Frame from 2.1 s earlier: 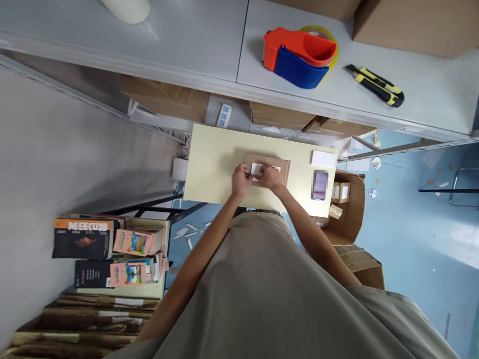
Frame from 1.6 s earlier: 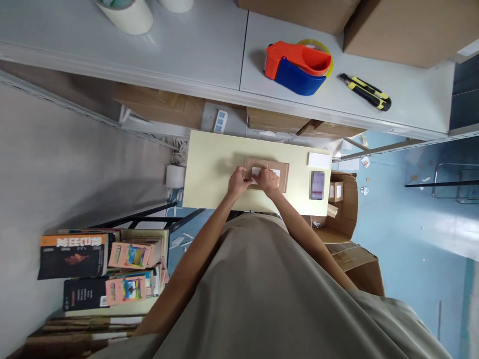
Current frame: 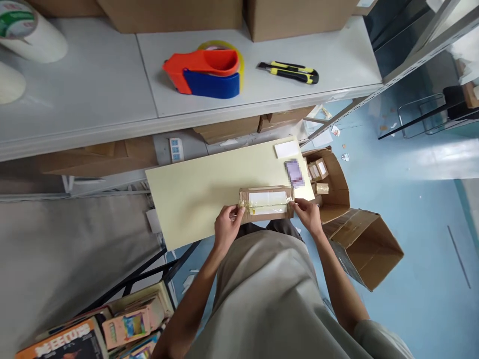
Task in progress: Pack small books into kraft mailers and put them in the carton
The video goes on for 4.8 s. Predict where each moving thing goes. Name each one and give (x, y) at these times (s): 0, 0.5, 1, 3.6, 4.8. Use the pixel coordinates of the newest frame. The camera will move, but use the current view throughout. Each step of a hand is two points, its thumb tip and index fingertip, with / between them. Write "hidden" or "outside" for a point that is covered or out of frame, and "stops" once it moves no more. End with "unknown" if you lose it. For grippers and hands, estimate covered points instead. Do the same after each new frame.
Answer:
kraft mailer box with white label: (266, 202) (356, 185) (341, 182) (307, 160) (307, 160)
left hand: (243, 208)/(241, 209) (345, 194)/(343, 191) (331, 183)/(333, 179) (301, 181)/(296, 177) (319, 196)/(317, 194)
right hand: (291, 202)/(291, 203) (377, 189)/(369, 192) unknown

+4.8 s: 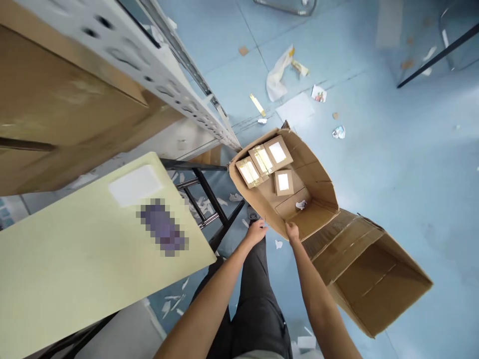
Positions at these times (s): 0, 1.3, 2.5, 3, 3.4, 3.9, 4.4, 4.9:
left hand: (267, 229)/(268, 223) outside outside outside outside outside unknown
right hand: (283, 218)/(285, 219) outside unknown

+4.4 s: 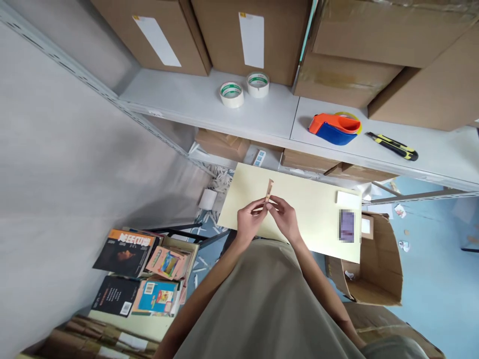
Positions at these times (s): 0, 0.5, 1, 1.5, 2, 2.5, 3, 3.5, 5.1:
small pink book with tree cover: (269, 192) (271, 201) (275, 196) (277, 202) (276, 206) (275, 209) (272, 210) (271, 207) (250, 197)
left hand: (270, 205)/(269, 200) (261, 204)/(260, 203) (273, 208)/(271, 202) (264, 204)/(259, 194) (265, 211)/(260, 205) (264, 213)/(254, 212) (257, 210)/(257, 203) (257, 206)/(257, 214) (257, 201)/(258, 195)
right hand: (268, 204)/(268, 197) (282, 201)/(277, 199) (276, 209)/(273, 199) (289, 205)/(281, 200) (287, 210)/(279, 205) (286, 210)/(281, 201) (286, 209)/(284, 200) (284, 207)/(284, 223) (250, 208)/(249, 209)

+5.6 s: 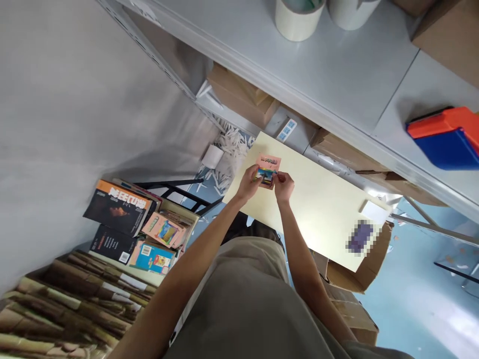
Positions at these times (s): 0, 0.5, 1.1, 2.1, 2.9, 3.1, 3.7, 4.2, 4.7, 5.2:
small pink book with tree cover: (266, 171) (265, 161) stops
white foam wrapping sheet: hidden (242, 170) (242, 170) (240, 170) (212, 159) (209, 163) (145, 169) (316, 223) (302, 209) (288, 202)
right hand: (275, 173)/(276, 175) (263, 164)/(264, 165) (234, 166)/(233, 168) (244, 168)/(243, 168) (221, 154)/(221, 155) (217, 151)/(218, 152) (192, 154)/(181, 159) (406, 243)/(383, 235) (354, 230)/(343, 221) (321, 215)/(316, 209)

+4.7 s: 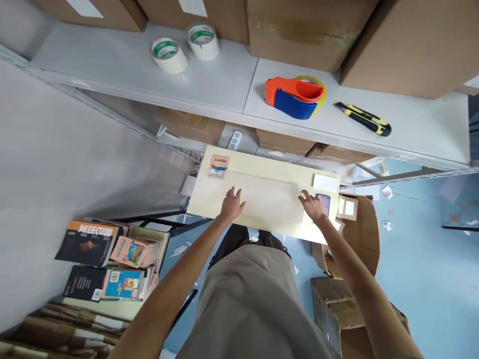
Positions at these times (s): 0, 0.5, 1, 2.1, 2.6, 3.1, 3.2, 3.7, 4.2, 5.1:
small pink book with tree cover: (219, 167) (219, 167) (219, 167) (245, 191) (271, 205) (267, 203) (267, 203) (267, 201) (267, 201) (261, 202)
white foam wrapping sheet: (258, 198) (249, 198) (240, 197) (245, 197) (245, 197) (246, 194) (246, 195) (239, 193) (238, 194) (229, 191)
left hand: (245, 202)/(244, 191) (240, 212)/(237, 199) (209, 180)/(212, 177) (239, 186)/(238, 189) (269, 199)/(266, 205) (263, 200)/(262, 202) (262, 200)/(262, 201) (259, 201)/(261, 203) (263, 208)/(262, 210) (254, 206)/(255, 204)
right hand: (308, 202)/(300, 199) (275, 198)/(272, 195) (221, 183)/(220, 190) (260, 195)/(255, 199) (282, 210)/(282, 212) (293, 211)/(293, 212) (291, 211)/(291, 214) (265, 204)/(265, 207) (265, 204)/(263, 206) (272, 202)/(262, 198)

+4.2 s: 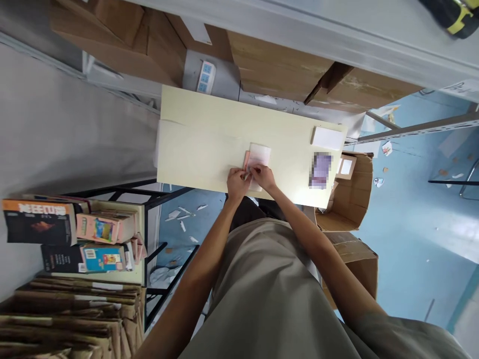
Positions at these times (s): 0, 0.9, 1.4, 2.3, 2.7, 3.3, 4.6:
small pink book with tree cover: (254, 166) (247, 167) (252, 174) (239, 164) stops
white foam wrapping sheet: (216, 158) (203, 155) (201, 156) (204, 162) (200, 157) (200, 152) (200, 152)
yellow and black utility knife: (451, 14) (451, 14) (451, 14) (451, 14) (451, 14) (451, 14) (269, 157)
left hand: (249, 174)/(248, 177) (239, 171)/(240, 169) (241, 174)/(249, 172) (240, 178)/(245, 185) (241, 182)/(245, 191) (280, 167)/(271, 178) (218, 160)/(212, 165)
right hand: (252, 169)/(250, 172) (261, 166)/(248, 162) (263, 172)/(245, 166) (244, 151)/(242, 148) (247, 145)/(247, 145) (283, 134)/(281, 138) (265, 163)/(269, 153)

